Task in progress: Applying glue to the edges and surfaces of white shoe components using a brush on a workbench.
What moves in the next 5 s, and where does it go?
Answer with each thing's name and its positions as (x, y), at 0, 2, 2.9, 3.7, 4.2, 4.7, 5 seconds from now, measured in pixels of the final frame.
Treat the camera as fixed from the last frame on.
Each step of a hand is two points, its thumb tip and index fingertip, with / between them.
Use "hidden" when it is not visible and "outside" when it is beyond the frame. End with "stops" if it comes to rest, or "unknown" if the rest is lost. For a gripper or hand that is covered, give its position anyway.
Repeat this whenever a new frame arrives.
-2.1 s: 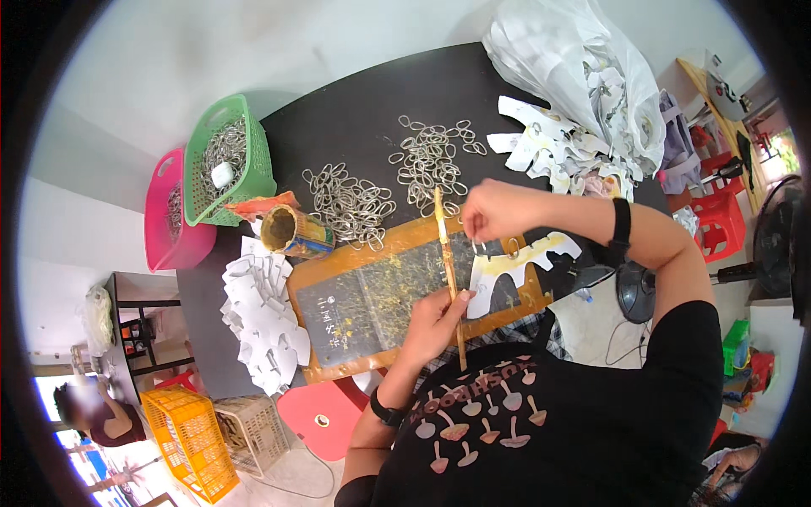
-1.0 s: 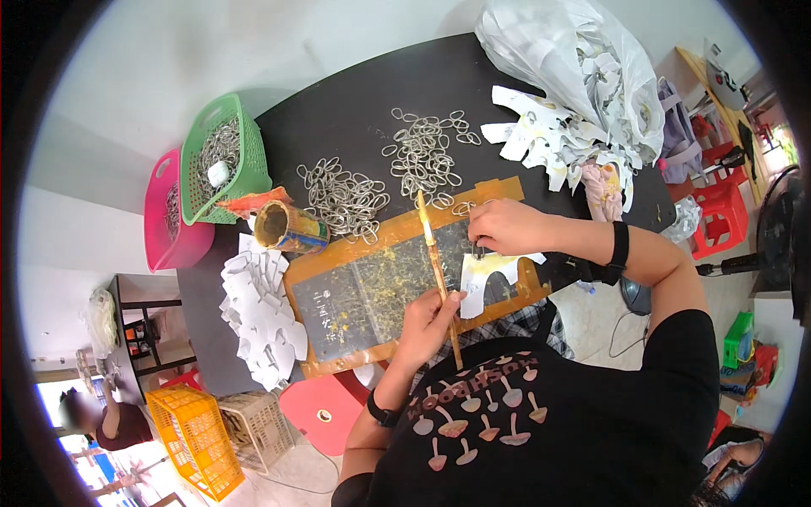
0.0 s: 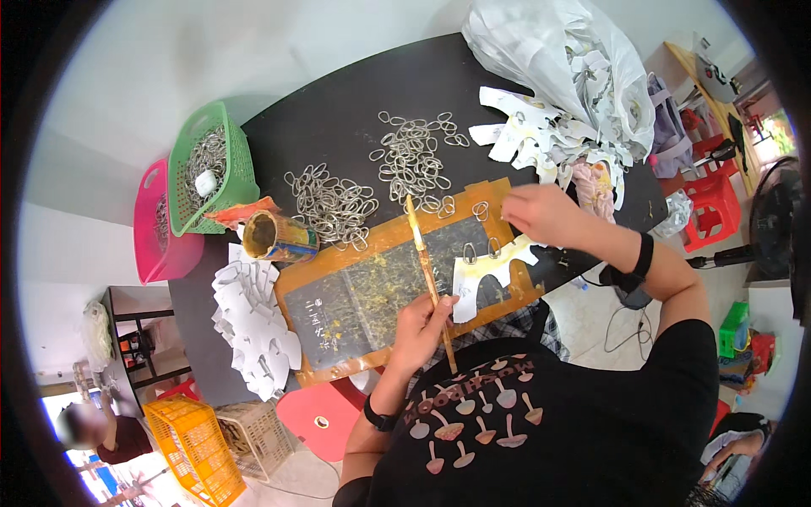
right hand: (512, 219)/(514, 214) (518, 250)/(512, 242) (526, 245)/(514, 236) (522, 239)/(512, 238) (523, 240)/(509, 241) (531, 240)/(519, 239) (525, 243)/(517, 242)

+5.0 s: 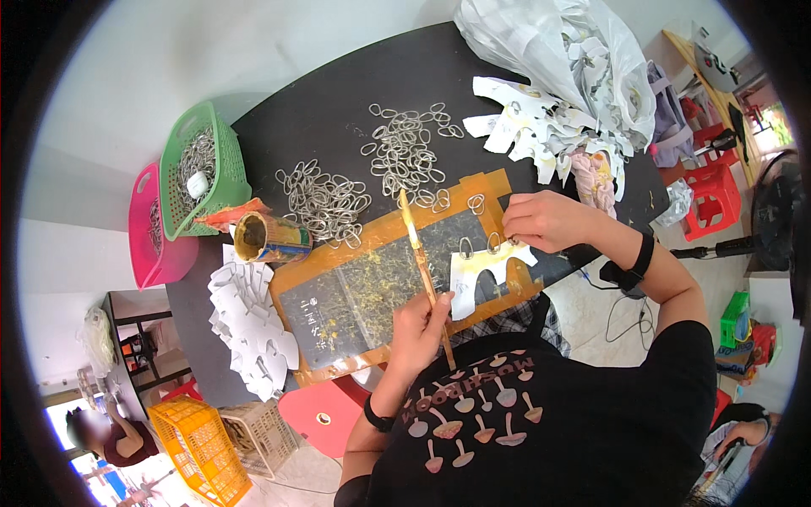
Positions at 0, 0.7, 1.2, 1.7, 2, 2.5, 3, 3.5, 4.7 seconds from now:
wooden glue brush: (427, 276) (420, 277) (431, 275) (431, 278) (433, 278) (416, 268) (405, 271) (440, 266) (408, 267)
white shoe piece with yellow glue: (494, 257) (495, 254) (498, 254) (497, 255) (497, 255) (496, 256) (497, 256) (514, 247) (528, 243)
oval metal ring: (465, 247) (465, 247) (465, 247) (465, 247) (465, 247) (465, 247) (465, 247) (474, 244) (491, 241)
oval metal ring: (493, 242) (493, 242) (493, 242) (493, 242) (493, 242) (493, 242) (493, 242) (504, 234) (519, 231)
oval metal ring: (512, 238) (509, 229) (509, 229) (509, 229) (509, 229) (509, 229) (509, 229) (524, 224) (538, 222)
oval metal ring: (475, 203) (475, 203) (481, 203) (523, 221) (527, 225) (525, 225) (525, 221) (536, 218) (548, 217)
pink rag: (593, 180) (593, 180) (593, 180) (593, 180) (593, 180) (593, 180) (593, 180) (593, 180) (492, 60)
left hand: (445, 298)/(451, 301) (441, 296)/(446, 293) (449, 292)/(460, 295) (447, 293)/(457, 296) (448, 296)/(456, 297) (432, 278)/(442, 283) (421, 271)/(434, 281) (453, 273)/(459, 279) (423, 273)/(434, 280)
right hand: (523, 237)/(514, 235) (507, 207)/(503, 202) (492, 202)/(490, 194) (528, 218)/(524, 214) (532, 221)/(527, 218) (521, 239)/(517, 222) (533, 210)/(536, 197) (571, 229)/(566, 216) (528, 61)/(508, 32)

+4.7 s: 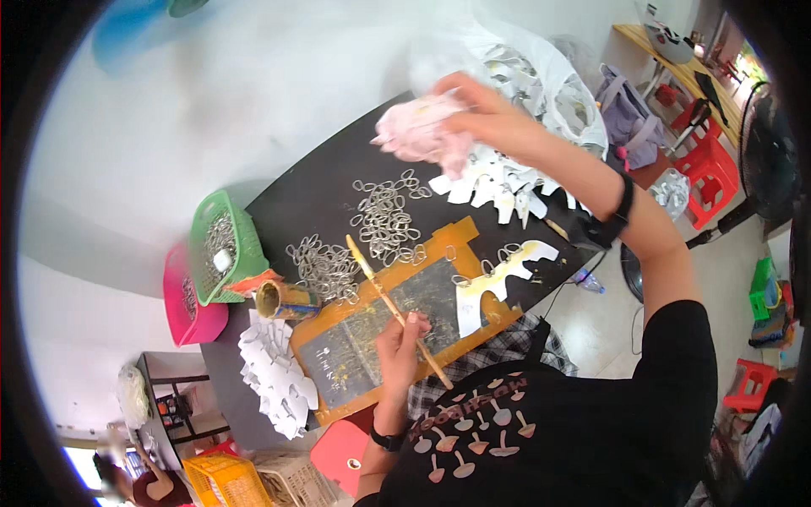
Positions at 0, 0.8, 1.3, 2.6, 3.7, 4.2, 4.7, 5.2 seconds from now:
wooden glue brush: (397, 313) (395, 330) (392, 323) stops
pink rag: (422, 131) (309, 204) stops
pile of white shoe pieces with rings: (488, 179) (488, 179) (488, 179) (408, 145) (376, 134) (378, 135) (371, 138) (371, 138)
white notched shoe piece: hidden (572, 188) (572, 188) (549, 183) hidden hidden (415, 176) (415, 176)
left hand: (411, 317)/(424, 322) (406, 329)/(396, 352) (447, 277)/(425, 259) (423, 137)/(443, 131) (340, 141)/(334, 133) (383, 140)/(380, 128) (351, 150)/(346, 139) (125, 261)/(129, 247)
right hand: (450, 122)/(432, 101) (543, 160)/(550, 154) (566, 175)/(579, 113) (574, 196)/(574, 167) (408, 119)/(430, 119) (521, 175)/(507, 155) (361, 48)/(365, 45) outside

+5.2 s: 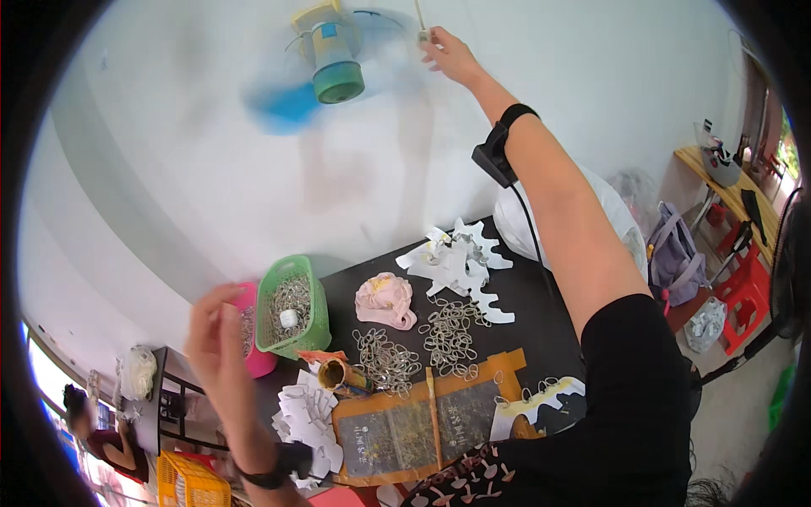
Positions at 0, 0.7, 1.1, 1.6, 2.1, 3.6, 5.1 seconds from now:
small fan with blue blades: (337, 81) (337, 81) (337, 81) (337, 81) (343, 80) (359, 61) (361, 77)
small fan switch on a cord: (424, 37) (438, 20) (441, 18) (423, 38) (423, 38) (423, 38) hidden
left hand: (230, 306)/(235, 294) (209, 136)/(208, 148) (222, 112)/(216, 130) (227, 92)/(226, 106) (285, 82)/(300, 82) (330, 75)/(327, 63) (292, 109)/(291, 88)
right hand: (421, 40)/(424, 35) (433, 20)/(426, 30) (438, 14)/(433, 23) outside (319, 60)/(341, 20) (319, 50)/(323, 50) outside/(474, 2)

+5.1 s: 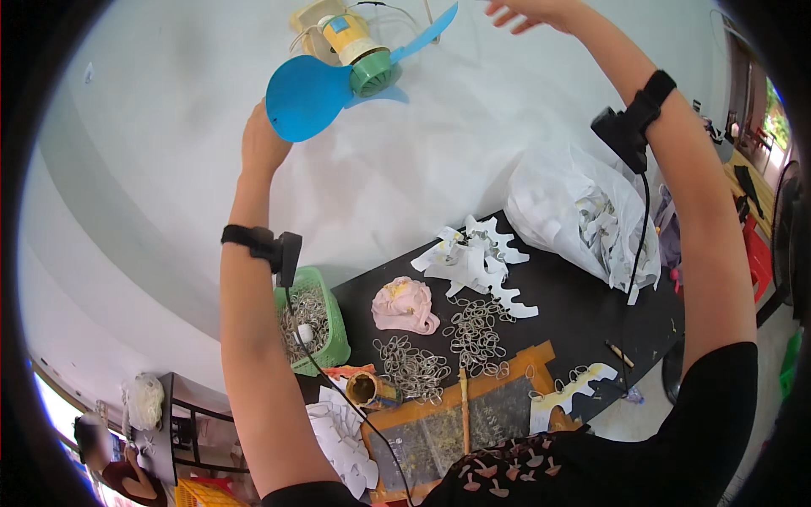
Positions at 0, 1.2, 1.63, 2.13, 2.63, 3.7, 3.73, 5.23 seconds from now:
small fan switch on a cord: hidden (447, 8) (448, 4) (439, 32) (439, 32) hidden hidden hidden
left hand: (295, 111)/(292, 88) (273, 454)/(267, 439) (282, 461)/(278, 450) (293, 455)/(291, 444) (346, 465)/(344, 453) (530, 419)/(531, 411) (532, 418)/(532, 410) (540, 429)/(541, 415)
right hand: outside (445, 9)/(438, 14) outside/(443, 8) outside (620, 71)/(593, 61) (603, 350)/(604, 346) (603, 347)/(603, 343) (548, 372)/(543, 368)

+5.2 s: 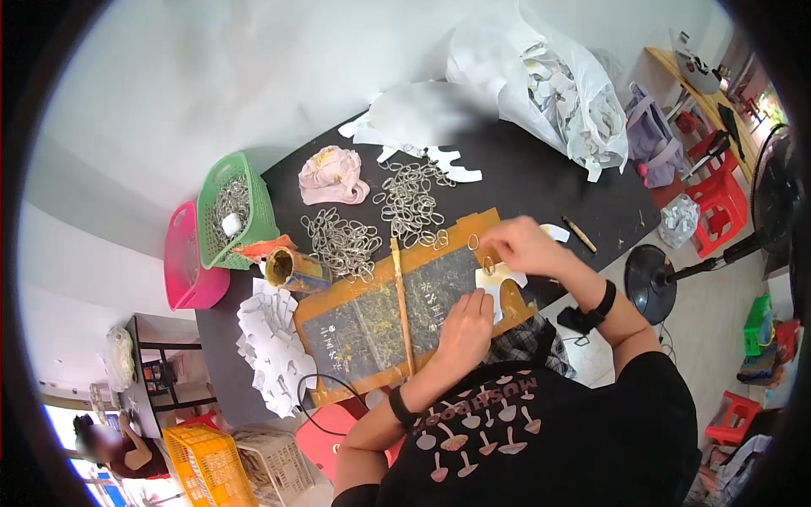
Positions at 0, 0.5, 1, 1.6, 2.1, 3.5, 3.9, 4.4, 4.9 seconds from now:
wooden glue brush: (403, 307) (403, 307) (403, 307) (407, 319) (379, 71) (440, 190) (461, 217) (505, 192) (493, 72)
left hand: (489, 315)/(489, 299) (445, 322)/(444, 305) (296, 345)/(283, 332) (312, 370)/(294, 348) (308, 372)/(302, 351) (432, 411)/(426, 399) (420, 469)/(414, 457) (446, 441)/(435, 431) (463, 434)/(434, 426)
right hand: (495, 248)/(489, 242) (443, 228)/(436, 222) (323, 259)/(326, 251) (425, 330)/(415, 328) (412, 40)/(400, 33) (472, 121)/(468, 135) (500, 167)/(485, 177) (596, 131)/(570, 125) outside

